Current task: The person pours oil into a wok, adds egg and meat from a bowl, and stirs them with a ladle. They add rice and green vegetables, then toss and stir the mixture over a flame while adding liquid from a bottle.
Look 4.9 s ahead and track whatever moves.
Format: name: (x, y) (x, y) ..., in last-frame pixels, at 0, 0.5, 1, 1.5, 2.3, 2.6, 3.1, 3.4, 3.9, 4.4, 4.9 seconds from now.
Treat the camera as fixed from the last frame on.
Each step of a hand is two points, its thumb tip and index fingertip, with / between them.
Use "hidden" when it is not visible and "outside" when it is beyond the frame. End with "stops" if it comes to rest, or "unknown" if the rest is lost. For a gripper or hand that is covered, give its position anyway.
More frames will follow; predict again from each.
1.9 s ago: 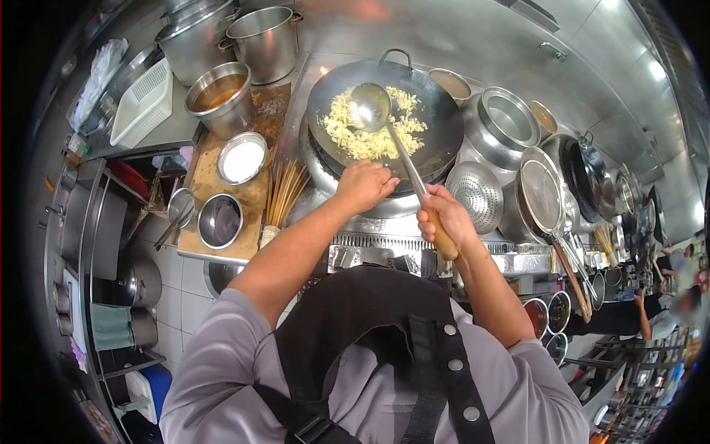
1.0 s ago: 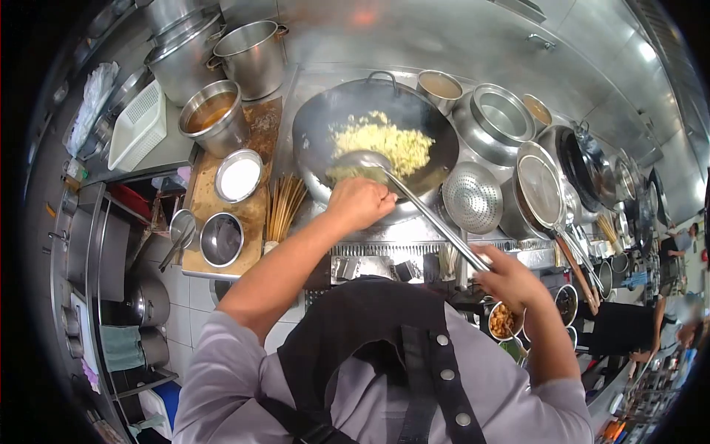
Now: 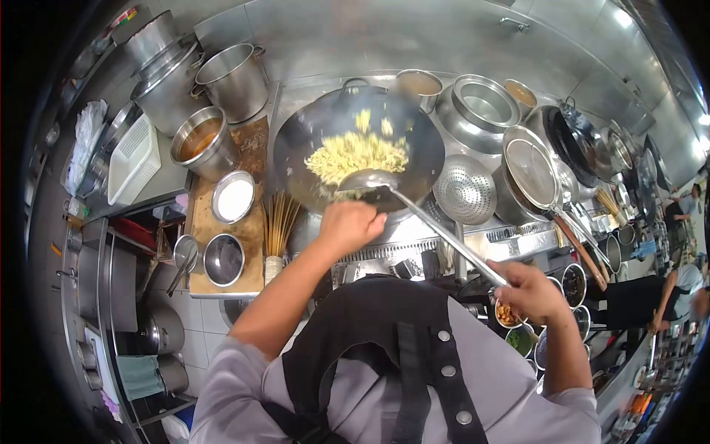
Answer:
black wok: (358, 151) (362, 148) (363, 144) (354, 138) (357, 133) (358, 134) (356, 134) (356, 133) (358, 145) (364, 145) (365, 144)
steel ladle with wooden handle: (433, 224) (424, 224) (421, 203) (386, 174) (381, 155) (393, 178) (386, 146) (400, 136) (416, 203) (422, 223) (439, 206)
left hand: (385, 216)/(364, 223) (389, 211)/(370, 217) (385, 219)/(367, 225) (379, 189)/(364, 193) (376, 189)/(362, 194) (378, 189)/(361, 193) (376, 188)/(362, 192) (374, 188)/(361, 193) (384, 194)/(365, 202) (386, 205)/(370, 211) (387, 204)/(368, 211)
right hand: (494, 286)/(486, 255) (479, 284)/(473, 254) (467, 266)/(462, 237) (395, 207)/(398, 194) (399, 192)/(398, 183) (422, 211)/(414, 210) (412, 170)/(405, 168) (404, 173)/(407, 161) (480, 258)/(469, 234) (481, 284)/(471, 256) (493, 271)/(487, 244)

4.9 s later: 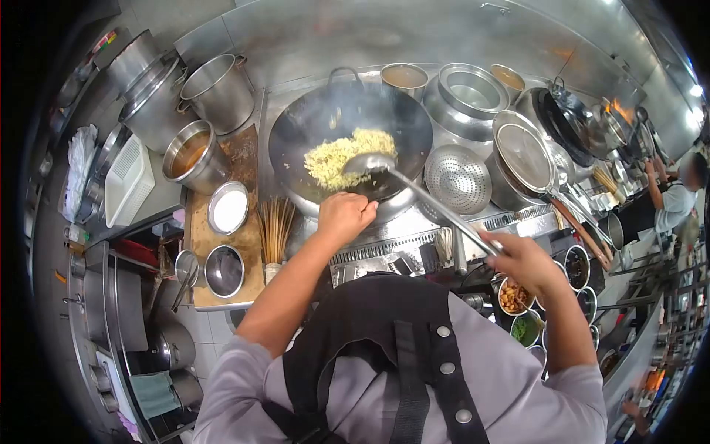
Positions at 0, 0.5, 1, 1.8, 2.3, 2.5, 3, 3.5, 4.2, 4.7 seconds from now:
black wok: (351, 144) (344, 138) (342, 139) (342, 139) (342, 139) (342, 139) (350, 141) (349, 170) (348, 145) (345, 152)
steel ladle with wooden handle: (429, 200) (414, 165) (366, 176) (375, 165) (371, 175) (404, 169) (436, 197) (405, 196) (400, 196) (394, 172)
dark gray cloth: (225, 271) (225, 271) (225, 267) (215, 265) (308, 264) (305, 253) (345, 194) (341, 272) (341, 214) (342, 230)
left hand: (377, 202)/(359, 211) (371, 191)/(359, 193) (230, 270)/(209, 261) (197, 259)/(213, 241) (292, 250)/(307, 245) (287, 238)/(307, 235) (342, 175)/(347, 180) (344, 250)/(342, 251) (340, 195)/(339, 196) (341, 212)/(340, 214)
right hand: (490, 261)/(482, 234) (419, 213)/(427, 192) (391, 200)/(385, 193) (403, 197)/(398, 191) (417, 211)/(404, 186) (462, 227)/(450, 199) (471, 261)/(470, 237) (449, 251)/(445, 218) (433, 226)/(424, 220) (423, 207)/(417, 198)

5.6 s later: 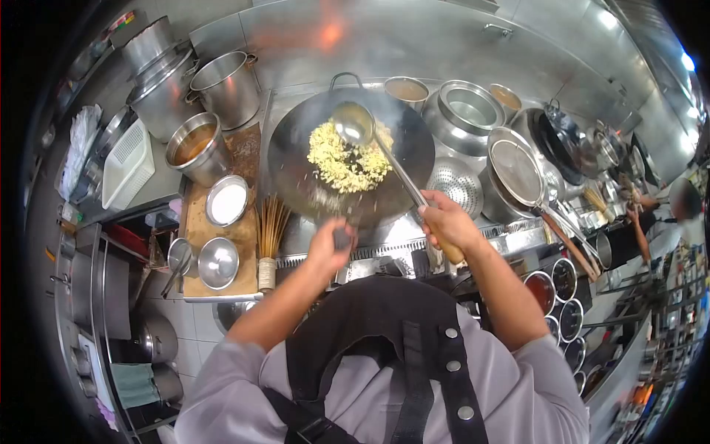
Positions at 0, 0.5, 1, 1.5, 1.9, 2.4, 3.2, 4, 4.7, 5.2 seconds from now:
black wok: (352, 158) (348, 137) (349, 138) (357, 146) (356, 146) (357, 143) (348, 157) (348, 178) (388, 178) (385, 184)
steel ladle with wooden handle: (399, 171) (386, 173) (372, 184) (424, 199) (418, 202) (412, 197) (431, 183) (386, 249) (420, 251) (422, 255)
dark gray cloth: (341, 238) (337, 199) (342, 192) (344, 208) (343, 203) (342, 211) (326, 230) (307, 258) (327, 270) (327, 274)
left hand: (342, 218)/(340, 220) (327, 178)/(334, 184) (337, 172)/(344, 179) (346, 191)/(344, 193) (344, 188)/(342, 193) (343, 195)/(342, 199) (331, 214)/(330, 217) (315, 236)/(310, 239) (335, 249)/(334, 251) (340, 254)/(341, 255)
right hand: (426, 211)/(421, 198) (404, 212)/(404, 198) (414, 229)/(408, 204) (465, 250)/(462, 231) (463, 256)/(456, 229) (459, 254)/(454, 227) (447, 250)/(445, 223) (415, 262)/(390, 263) (431, 295)/(433, 288) (455, 278)/(438, 276)

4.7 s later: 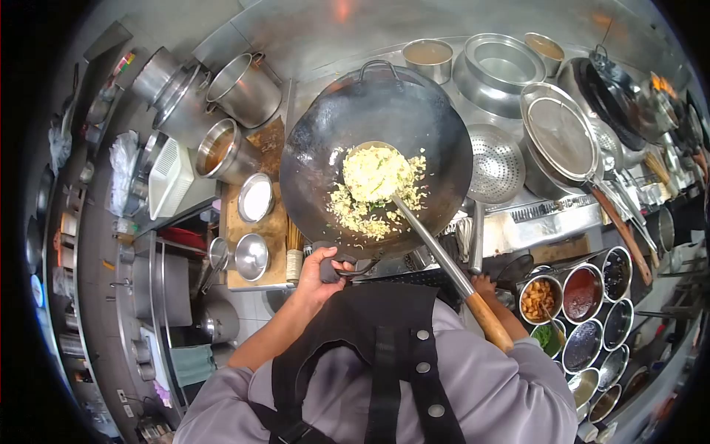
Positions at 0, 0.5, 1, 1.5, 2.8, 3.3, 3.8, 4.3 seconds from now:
black wok: (375, 169) (375, 173) (349, 222) (188, 368) (171, 443) outside (175, 429) outside
steel ladle with wooden handle: (433, 244) (426, 254) (314, 333) (109, 345) (168, 418) (145, 420) (138, 409) (124, 414)
dark gray cloth: (328, 269) (331, 271) (270, 276) (174, 245) (172, 368) (201, 419) (157, 313) (170, 314)
left hand: (334, 247)/(338, 247) (341, 252)/(348, 250) (284, 265)/(289, 274) (172, 256)/(181, 276) (170, 394)/(174, 388) (207, 429)/(197, 418) (164, 358)/(168, 359) (170, 335)/(171, 334)
right hand: (469, 281)/(473, 272) (463, 283)/(447, 277) (295, 367)/(314, 346) (101, 328)/(114, 340) (149, 345)/(152, 372) (130, 354)/(137, 385) (122, 342)/(131, 374) (109, 357)/(122, 390)

